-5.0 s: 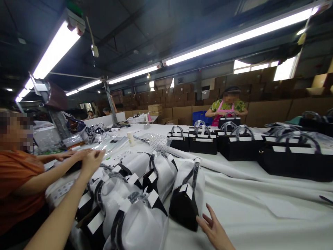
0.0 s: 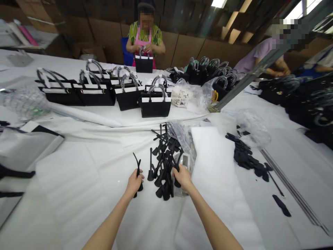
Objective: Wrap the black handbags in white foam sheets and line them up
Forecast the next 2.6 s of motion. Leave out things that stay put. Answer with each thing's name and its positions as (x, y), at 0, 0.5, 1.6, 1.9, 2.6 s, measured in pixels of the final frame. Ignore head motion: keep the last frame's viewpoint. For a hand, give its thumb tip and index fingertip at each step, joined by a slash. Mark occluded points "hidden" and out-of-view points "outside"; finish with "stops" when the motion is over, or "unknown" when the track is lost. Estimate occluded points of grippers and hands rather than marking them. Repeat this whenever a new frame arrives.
large bunch of black leather tags: (164, 174) (154, 174) (139, 173) (139, 166) (160, 144)
clear plastic bag: (181, 137) (181, 137) (203, 147) (203, 148) (205, 145)
left hand: (143, 173)/(144, 172) (146, 160)/(147, 161) (142, 165)/(142, 165) (145, 160)/(144, 160) (164, 130)/(163, 133)
right hand: (172, 167)/(172, 167) (165, 165)/(165, 165) (208, 133)/(209, 131) (205, 138)/(207, 135) (175, 129)/(179, 130)

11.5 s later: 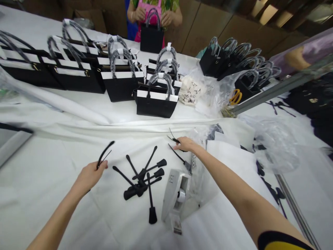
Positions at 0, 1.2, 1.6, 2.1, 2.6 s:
small bunch of black leather tags: (140, 181) (137, 178) (150, 179) (122, 206) outside
left hand: (109, 160)/(106, 166) (120, 186)/(120, 187) (148, 193)/(148, 190) (129, 184)/(136, 173) outside/(217, 232)
right hand: (174, 147)/(178, 144) (151, 171)/(150, 166) (156, 144)/(158, 145) (118, 209)/(128, 180) unknown

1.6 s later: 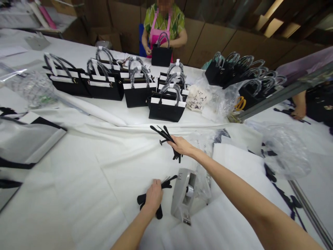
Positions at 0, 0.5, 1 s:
small bunch of black leather tags: (164, 170) (150, 175) outside
left hand: (160, 186)/(160, 184) (151, 166)/(154, 161) (235, 230)/(222, 212)
right hand: (169, 142)/(170, 143) (145, 181)/(149, 166) unknown

